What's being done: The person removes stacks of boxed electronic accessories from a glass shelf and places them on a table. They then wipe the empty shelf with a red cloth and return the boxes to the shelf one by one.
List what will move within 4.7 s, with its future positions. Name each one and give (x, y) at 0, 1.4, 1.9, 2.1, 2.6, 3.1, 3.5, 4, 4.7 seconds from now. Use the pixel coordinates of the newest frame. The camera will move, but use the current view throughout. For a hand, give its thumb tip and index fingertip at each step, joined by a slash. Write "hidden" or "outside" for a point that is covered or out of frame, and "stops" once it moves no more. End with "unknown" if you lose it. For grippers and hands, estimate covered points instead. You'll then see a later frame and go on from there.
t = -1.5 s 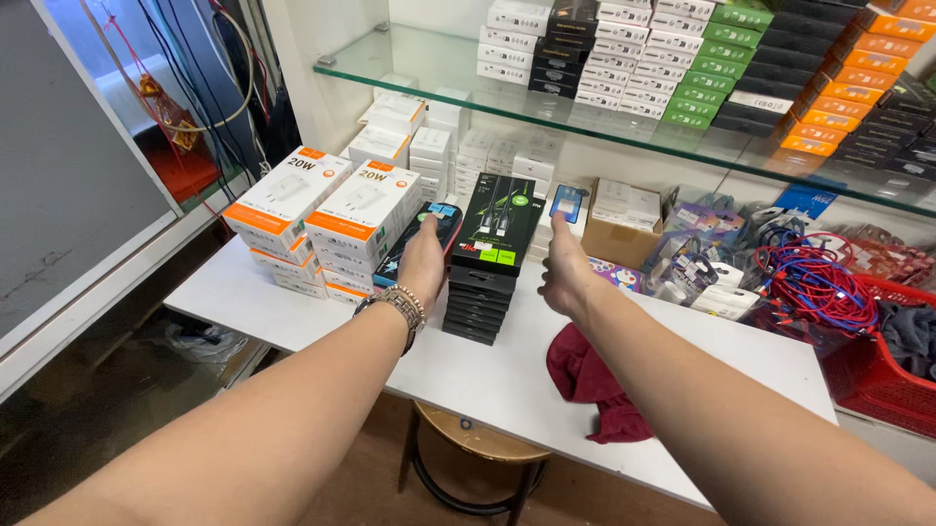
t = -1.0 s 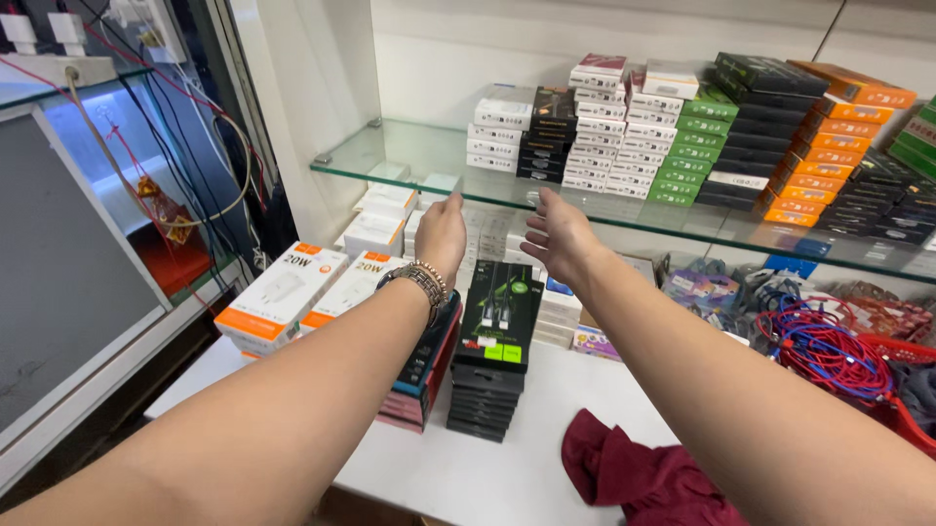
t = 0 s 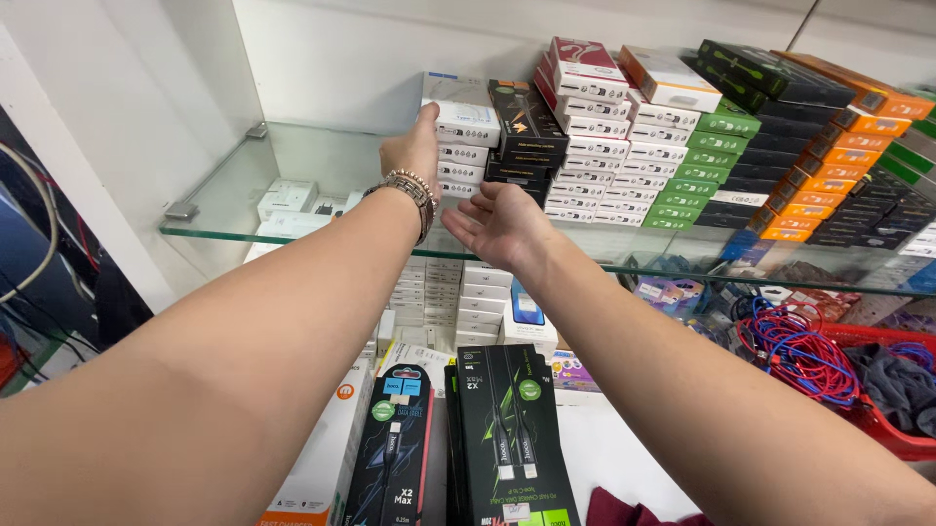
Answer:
stack of white PD 20W cable boxes: (459, 134) (449, 175) (543, 228) (609, 281) (707, 438) (622, 464) (587, 452) (575, 454) (575, 454)
left hand: (435, 105)/(430, 135) (422, 158)/(436, 179) (481, 233)/(483, 252) (544, 291)/(538, 311) (651, 455)/(627, 449) (584, 475)/(551, 430) (565, 483)/(530, 482) (633, 438)/(603, 446) (631, 360)/(633, 369)
right hand: (482, 186)/(466, 196) (487, 156)/(460, 183) (593, 206)/(547, 217) (663, 254)/(599, 259) (750, 429)/(683, 410) (652, 454)/(602, 443) (615, 459)/(575, 454) (642, 396)/(613, 402) (631, 386)/(612, 379)

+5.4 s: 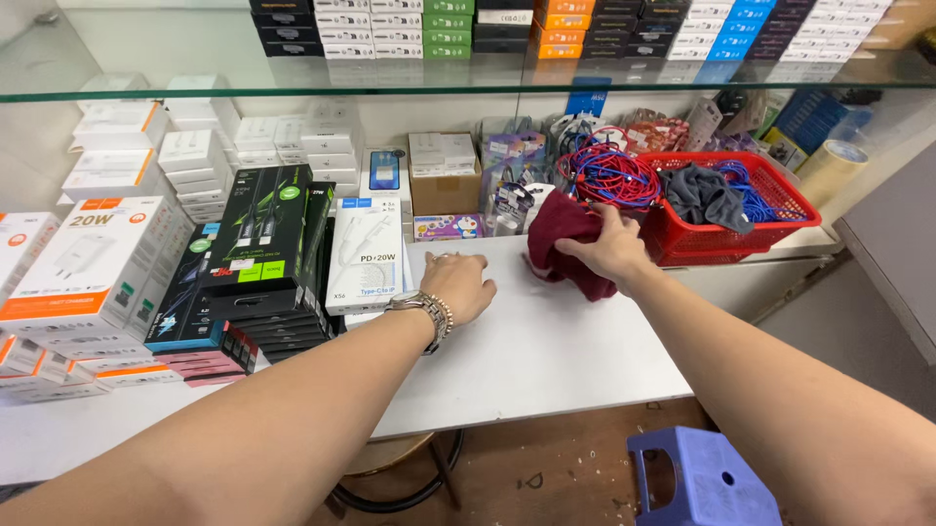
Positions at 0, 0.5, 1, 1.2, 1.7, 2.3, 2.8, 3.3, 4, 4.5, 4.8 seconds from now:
stack of black cable boxes with orange lightning: (287, 28) (287, 28) (287, 28) outside outside (253, 0) (268, 34) (445, 162) (466, 266) (462, 258) (456, 267)
dark red cloth: (567, 244) (562, 274) stops
left hand: (491, 282)/(480, 268) (329, 75)/(311, 73) (277, 47)/(262, 50) (281, 54)/(258, 52) outside/(248, 13) outside/(272, 4) (233, 2)/(280, 66) (424, 149)/(444, 178) (457, 256)/(471, 280) (461, 252)/(433, 236) (453, 199)/(413, 184)
right hand: (562, 245)/(596, 206) (382, 84)/(379, 84) (331, 49)/(319, 63) (335, 58)/(321, 67) outside/(321, 33) outside/(265, 8) (317, 11)/(292, 68) (493, 154)/(446, 187) (504, 265)/(475, 283) (493, 251)/(488, 250) (489, 169)/(467, 177)

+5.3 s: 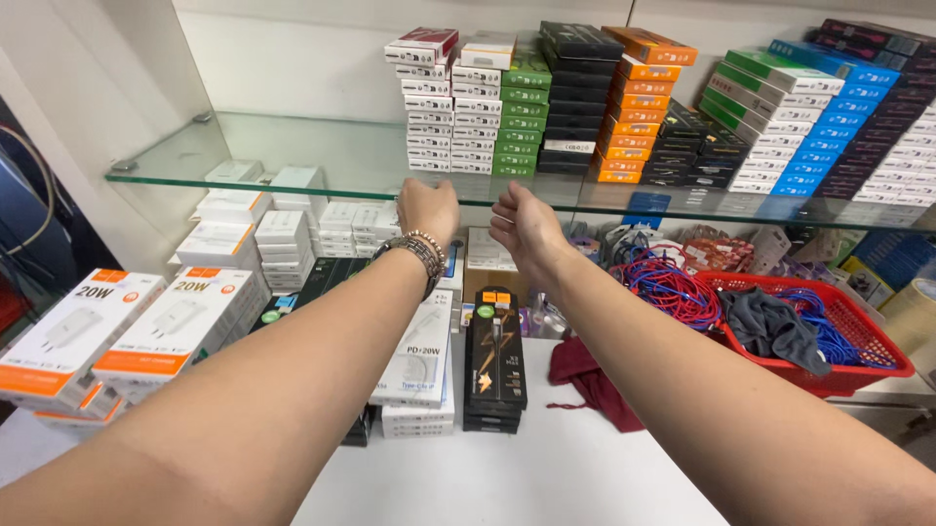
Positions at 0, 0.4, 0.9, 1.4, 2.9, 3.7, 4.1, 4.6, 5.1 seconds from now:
stack of red and white data cable boxes: (426, 99) (426, 99) (432, 92) (415, 97) (462, 155) (613, 354) (587, 356) (552, 334) (546, 332)
dark red cloth: (592, 380) (592, 380) (592, 380) (592, 380) (592, 380) (592, 380) (592, 380) (647, 362) (641, 398)
left hand: (445, 182)/(426, 188) (427, 150)/(420, 153) (416, 143)/(415, 150) (337, 54)/(363, 87) (412, 79)/(502, 116) (580, 294)/(637, 320) (558, 312)/(605, 328) (499, 358)/(535, 359) (475, 370)/(512, 381)
right hand: (514, 184)/(499, 196) (468, 163)/(457, 165) (453, 168)/(445, 165) (459, 92)/(442, 129) (515, 106)/(447, 168) (665, 328)/(582, 354) (629, 348)/(563, 354) (586, 333)/(582, 331) (634, 386)/(640, 363)

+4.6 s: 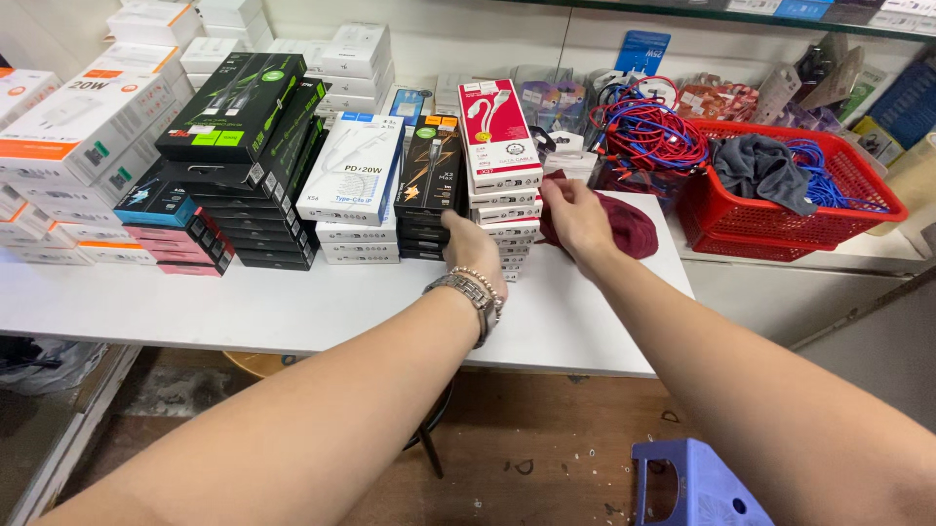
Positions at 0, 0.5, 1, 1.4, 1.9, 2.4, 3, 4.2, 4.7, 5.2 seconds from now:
dark red cloth: (611, 224) (606, 267) (520, 338) (416, 327) (381, 316) stops
left hand: (446, 207)/(491, 216) (424, 223)/(468, 241) (388, 259)/(409, 285) (300, 250)/(308, 270) (392, 68)/(409, 87) outside outside outside outside outside
right hand: (542, 180)/(542, 185) (593, 244)/(603, 223) (491, 291)/(499, 299) (367, 274)/(360, 252) (415, 98)/(413, 98) (444, 8)/outside outside outside outside outside

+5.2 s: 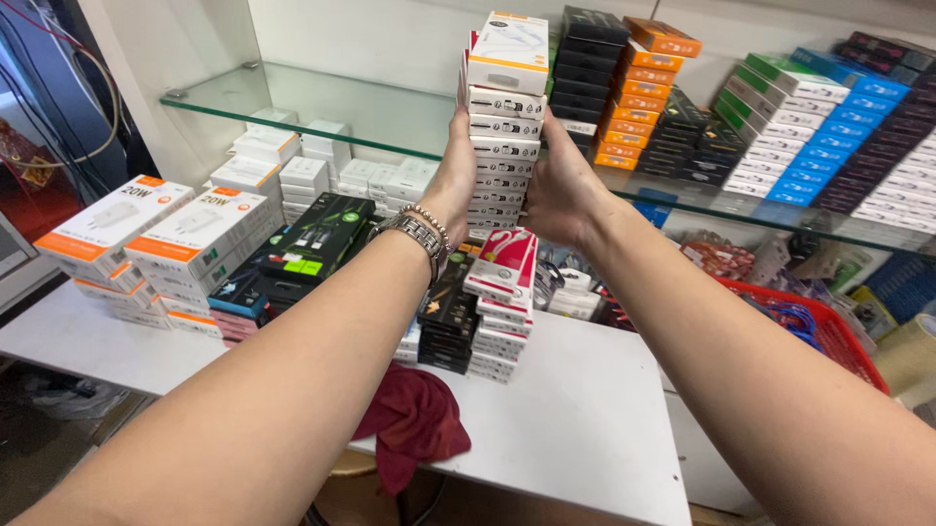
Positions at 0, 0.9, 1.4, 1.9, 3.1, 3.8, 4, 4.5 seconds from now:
stack of white boxes topped by orange-trimmed box: (505, 124) (589, 319) (567, 326) (559, 320) stops
stack of green cable boxes: (530, 89) (530, 89) (530, 89) (530, 89) (530, 89) (518, 94) (514, 102) (512, 109)
left hand: (463, 104)/(527, 120) (546, 318)/(567, 323) (521, 341)/(538, 341) (510, 335)/(514, 363) (477, 104)/(483, 129) (473, 78)/(483, 119) (480, 57)/(515, 95) (491, 63)/(536, 98)
right hand: (542, 98)/(482, 144) (620, 327)/(566, 335) (595, 348)/(547, 350) (606, 308)/(580, 309) (541, 141)/(529, 146) (537, 126)/(525, 150) (561, 83)/(529, 134) (549, 85)/(510, 138)

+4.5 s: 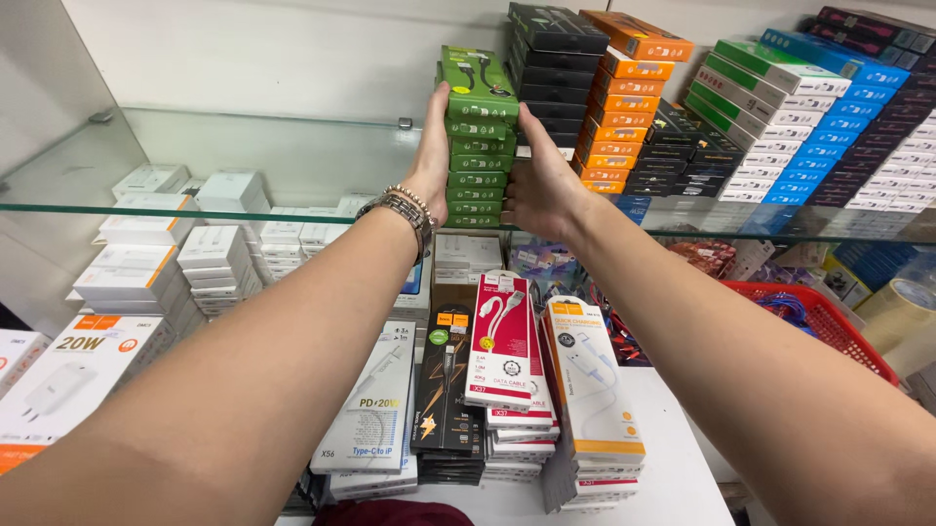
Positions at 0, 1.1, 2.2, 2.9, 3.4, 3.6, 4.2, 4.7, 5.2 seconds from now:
stack of green cable boxes: (478, 137) (786, 326) (653, 433) (635, 406) stops
tall stack of black boxes with white label: (554, 80) (554, 80) (554, 80) (554, 80) (554, 80) (554, 80) (545, 99) (542, 99) (539, 90)
left hand: (444, 84)/(504, 118) (776, 317)/(783, 312) (647, 469)/(628, 442) (556, 320)/(549, 352) (477, 146)/(474, 165) (485, 128)/(485, 147) (486, 122)/(483, 139) (485, 66)/(496, 105) (502, 42)/(534, 80)
right hand: (525, 105)/(477, 168) (911, 334)/(725, 351) (714, 456)/(633, 457) (650, 289)/(634, 294) (566, 186)/(554, 181) (543, 187)/(529, 177) (543, 196)/(538, 184) (581, 117)/(559, 131) (567, 100)/(529, 111)

